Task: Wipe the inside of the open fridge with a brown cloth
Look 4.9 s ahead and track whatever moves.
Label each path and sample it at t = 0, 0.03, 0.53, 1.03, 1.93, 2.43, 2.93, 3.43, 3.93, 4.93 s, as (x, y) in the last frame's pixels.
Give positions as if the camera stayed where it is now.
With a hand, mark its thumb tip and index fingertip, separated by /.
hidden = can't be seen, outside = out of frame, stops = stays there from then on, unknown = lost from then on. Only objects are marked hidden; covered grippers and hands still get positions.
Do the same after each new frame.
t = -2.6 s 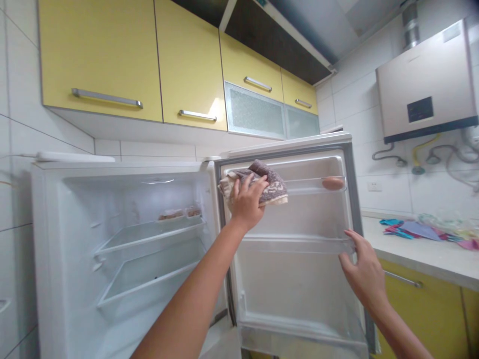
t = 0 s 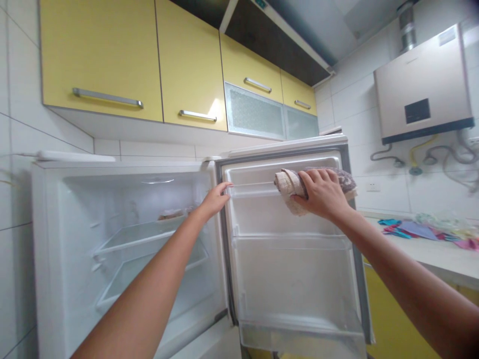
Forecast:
brown patterned cloth: (311, 188) (308, 188) (255, 190) (294, 191) (255, 197) (234, 201) (298, 204) (328, 191) (242, 178) (280, 179)
left hand: (230, 197)/(235, 185) (230, 197)/(235, 185) (228, 198)/(234, 186) (229, 203)/(234, 190) (230, 202)/(236, 189) (227, 193)/(234, 187) (225, 198)/(230, 188) (223, 205)/(227, 188) (229, 204)/(235, 187) (229, 205)/(235, 188)
right hand: (295, 194)/(299, 176) (290, 195)/(295, 177) (241, 198)/(238, 182) (283, 207)/(274, 198) unknown

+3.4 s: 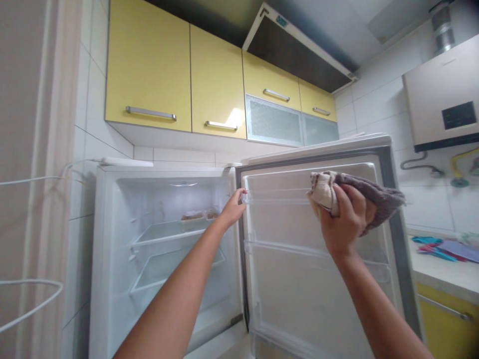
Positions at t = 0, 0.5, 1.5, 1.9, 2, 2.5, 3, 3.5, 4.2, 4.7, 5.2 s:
brown patterned cloth: (353, 199) (263, 183) (300, 185) (314, 186) (318, 186) (272, 188) (258, 180) (214, 263) (193, 341) (192, 328) (186, 332)
left hand: (245, 208)/(248, 192) (250, 208)/(255, 191) (250, 208)/(255, 192) (251, 207)/(256, 192) (251, 208)/(257, 192) (255, 210)/(257, 189) (257, 216)/(256, 189) (204, 267)/(216, 267) (183, 316)/(183, 312) (177, 320)/(172, 313) (157, 339)/(164, 329)
right hand: (319, 200)/(331, 187) (261, 186)/(252, 179) unknown

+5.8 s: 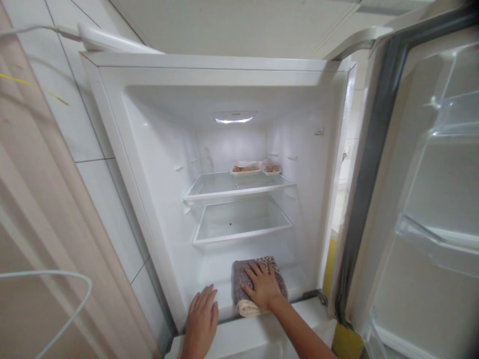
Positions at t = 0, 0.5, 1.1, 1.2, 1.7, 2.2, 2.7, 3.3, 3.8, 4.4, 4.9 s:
brown patterned cloth: (256, 285) (276, 274) (261, 280) (249, 284) (222, 294) (265, 277) (261, 267) (227, 292) (282, 281) (275, 258) (250, 249)
left hand: (215, 305)/(218, 292) (217, 308)/(218, 292) (217, 312)/(218, 293) (217, 313)/(216, 293) (208, 315)/(208, 293) (214, 314)/(217, 302) (213, 314)/(217, 301) (212, 317)/(213, 296) (217, 313)/(219, 297) (215, 303)/(220, 290) (218, 303)/(223, 287)
right hand: (242, 285)/(243, 270) (269, 266)/(272, 256) (250, 280)/(254, 265) (237, 285)/(241, 269) (205, 309)/(203, 290) (259, 274)/(256, 267) (254, 265)/(250, 259) (207, 324)/(205, 293) (274, 287)/(273, 271) (268, 258)/(268, 249) (240, 252)/(239, 245)

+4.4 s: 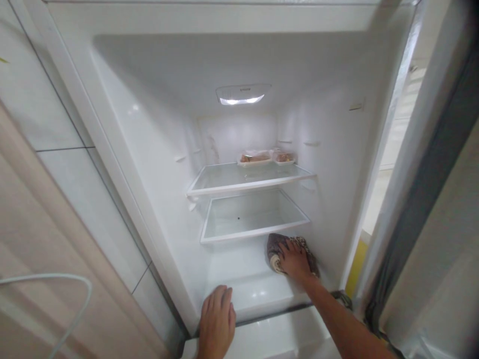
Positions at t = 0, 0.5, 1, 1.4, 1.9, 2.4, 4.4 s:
brown patterned cloth: (289, 255) (261, 245) (244, 260) (272, 265) (292, 270) (293, 270) (287, 268)
right hand: (282, 255)/(281, 245) (250, 248)/(249, 241) (234, 266)/(232, 255) (268, 272)/(265, 260) (284, 278)/(279, 267) (281, 276)/(275, 274) (302, 256)/(296, 247)

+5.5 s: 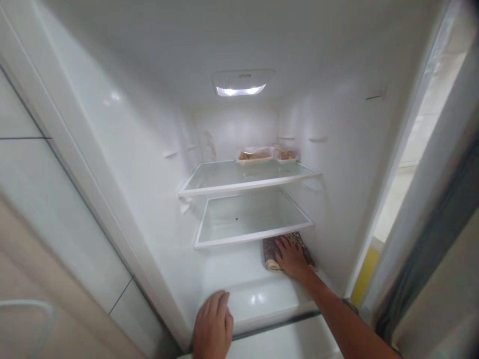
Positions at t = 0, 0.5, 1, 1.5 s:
brown patterned cloth: (285, 251) (272, 226) (280, 245) (293, 275)
right hand: (276, 253)/(275, 242) (264, 231)/(267, 222) (272, 248)/(273, 238) (280, 283)/(279, 267)

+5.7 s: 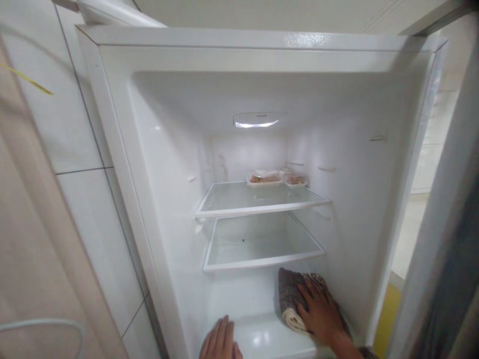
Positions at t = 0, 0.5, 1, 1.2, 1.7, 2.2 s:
brown patterned cloth: (307, 300) (283, 255) (255, 257) (235, 270) (263, 294) (298, 293)
right hand: (299, 303)/(298, 286) (278, 260)/(279, 250) (246, 264)/(246, 254) (224, 275)/(224, 264) (260, 305)/(255, 287) (297, 306)/(293, 287)

